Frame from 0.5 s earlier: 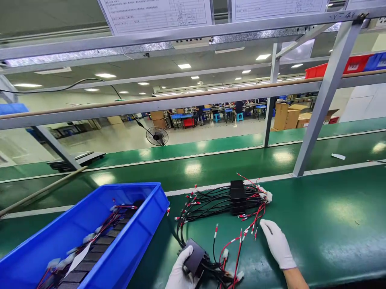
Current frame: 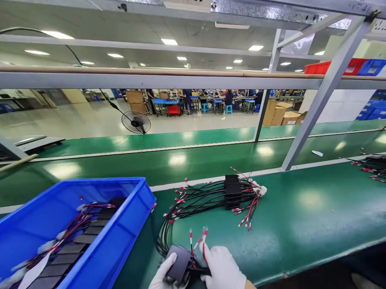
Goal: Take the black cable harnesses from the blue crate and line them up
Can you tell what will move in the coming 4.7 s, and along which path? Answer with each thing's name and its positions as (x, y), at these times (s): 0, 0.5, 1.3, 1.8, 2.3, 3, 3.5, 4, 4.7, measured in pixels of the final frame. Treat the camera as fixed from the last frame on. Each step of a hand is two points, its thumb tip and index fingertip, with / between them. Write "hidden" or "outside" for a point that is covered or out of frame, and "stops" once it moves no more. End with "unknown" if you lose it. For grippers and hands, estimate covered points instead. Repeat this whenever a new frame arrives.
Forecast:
black cable harness: (179, 262) (193, 237) (199, 231) (197, 239) (197, 243) (203, 217) (233, 231) (260, 240) (235, 219)
left hand: (179, 256)/(180, 252) (158, 262)/(157, 246) (175, 235)/(185, 223) (188, 216)/(197, 224) (189, 216)/(195, 225) (195, 205)/(204, 207) (222, 219)/(226, 219) (209, 216)/(213, 220) (189, 207)/(186, 216)
right hand: (209, 279)/(202, 242) (207, 259)/(209, 226) (210, 233)/(205, 209) (220, 243)/(229, 214) (222, 264)/(218, 257) (263, 227)/(253, 210) (245, 253)/(242, 236) (278, 249)/(270, 238) (241, 230)/(236, 212)

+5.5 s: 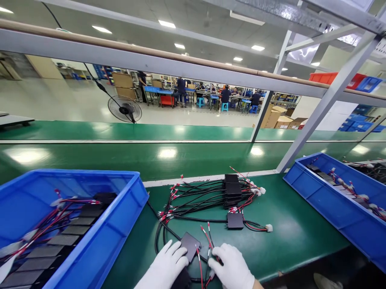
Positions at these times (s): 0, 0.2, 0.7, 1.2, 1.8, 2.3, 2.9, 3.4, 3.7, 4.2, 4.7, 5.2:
black cable harness: (189, 246) (182, 257) (220, 235) (233, 234) (238, 219) stops
black cable harness: (190, 259) (190, 259) (190, 259) (190, 259) (190, 259) (187, 246) (200, 242) (229, 233) (231, 234) (234, 238) (231, 239) (229, 236)
left hand: (177, 282)/(190, 265) (182, 259)/(187, 254) (214, 235)/(221, 226) (209, 234)/(212, 221) (203, 218)/(204, 218) (171, 255)/(187, 231) (198, 250)/(206, 230) (220, 238)/(227, 217) (217, 239)/(227, 217) (221, 244)/(228, 221) (217, 242)/(225, 222) (210, 233)/(221, 229)
right hand: (212, 259)/(212, 259) (222, 246)/(219, 239) (249, 225)/(239, 213) (263, 221)/(255, 217) (268, 212)/(266, 212) (223, 257)/(224, 250) (223, 245)/(225, 249) (261, 221)/(257, 204) (269, 221)/(257, 210) (242, 229)/(242, 232) (262, 228)/(244, 244) (255, 231)/(242, 222)

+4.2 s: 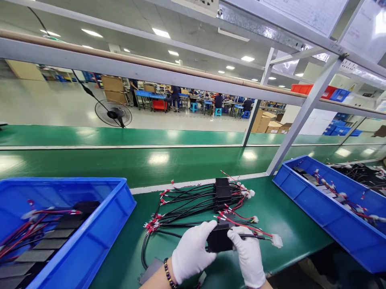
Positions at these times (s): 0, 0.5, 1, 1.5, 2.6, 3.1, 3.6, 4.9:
black cable harness: (220, 238) (217, 240) (216, 238) (234, 224) (225, 219) stops
black cable harness: (152, 271) (152, 271) (152, 271) (152, 271) (152, 271) (153, 261) (197, 244) (225, 215)
left hand: (210, 248)/(217, 224) (206, 246)/(213, 225) (199, 237)/(210, 232) (191, 227)/(195, 225) (158, 280)/(173, 242) (152, 269)/(168, 254) (192, 256)/(200, 225) (187, 215)/(189, 215)
right hand: (230, 231)/(231, 233) (249, 228)/(231, 246) (242, 232)/(230, 224) (256, 218)/(250, 218) (241, 228)/(238, 232) (210, 242)/(205, 241) (226, 233)/(218, 227) (241, 211)/(242, 214)

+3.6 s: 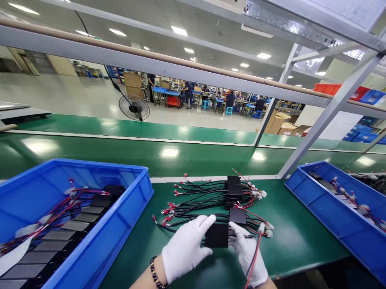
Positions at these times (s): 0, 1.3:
black cable harness: (217, 235) (240, 212)
left hand: (205, 247)/(213, 219) (200, 208)/(202, 208)
right hand: (238, 230)/(230, 223) (252, 211)/(253, 214)

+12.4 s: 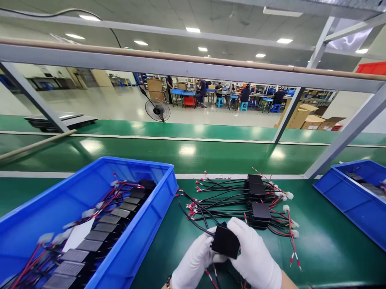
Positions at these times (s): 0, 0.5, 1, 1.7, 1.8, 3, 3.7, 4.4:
black cable harness: (226, 242) (237, 236) (255, 231) (264, 209) stops
black cable harness: (223, 243) (223, 243) (223, 243) (223, 243) (223, 243) (237, 238) (249, 239) (263, 255)
left hand: (215, 235)/(224, 228) (231, 229)/(234, 226) (237, 219)/(243, 216) (233, 200)/(238, 206) (228, 202)/(233, 211) (236, 230)/(239, 229) (237, 225)/(246, 227) (237, 226)/(248, 237)
right hand: (232, 247)/(226, 226) (286, 227)/(275, 221) (282, 227)/(269, 219) (283, 206)/(279, 208) (287, 210)/(282, 214) (253, 247)/(261, 223) (277, 239)/(259, 230) (296, 254)/(284, 247)

